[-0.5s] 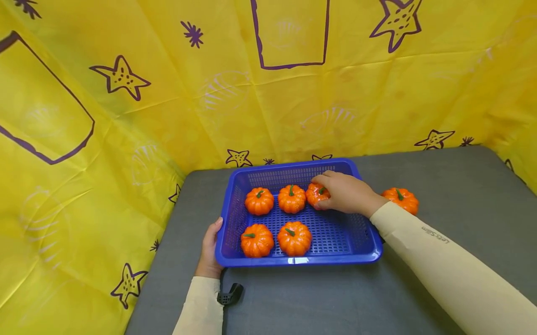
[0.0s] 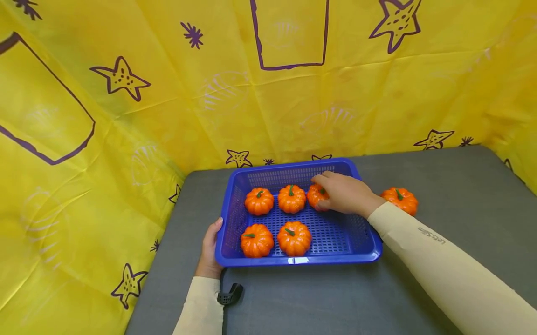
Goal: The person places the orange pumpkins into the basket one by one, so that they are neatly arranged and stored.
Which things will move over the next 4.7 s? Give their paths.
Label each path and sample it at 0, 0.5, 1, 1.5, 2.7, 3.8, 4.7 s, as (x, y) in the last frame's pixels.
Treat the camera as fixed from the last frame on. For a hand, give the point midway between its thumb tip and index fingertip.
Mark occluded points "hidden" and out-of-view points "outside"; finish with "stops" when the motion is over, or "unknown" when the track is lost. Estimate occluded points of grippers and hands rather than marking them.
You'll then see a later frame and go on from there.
right hand: (311, 195) (312, 183) (322, 168) (350, 163) (420, 173) (398, 194) (395, 195)

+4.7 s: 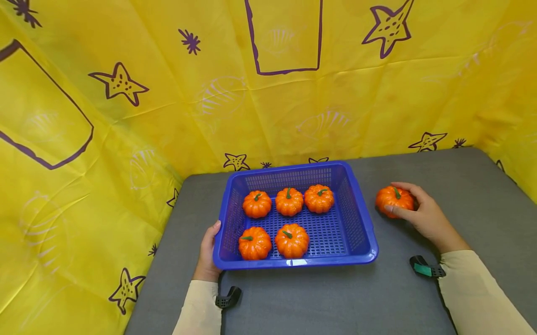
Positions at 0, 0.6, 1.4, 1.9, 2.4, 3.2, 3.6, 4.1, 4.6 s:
small orange pumpkin: (394, 202) (392, 197) (385, 192) (368, 199) (351, 209) (326, 217) (322, 226) (324, 235) (325, 238)
right hand: (391, 196) (388, 190) (382, 187) (364, 197) (347, 209) (317, 219) (311, 227) (314, 239) (317, 243)

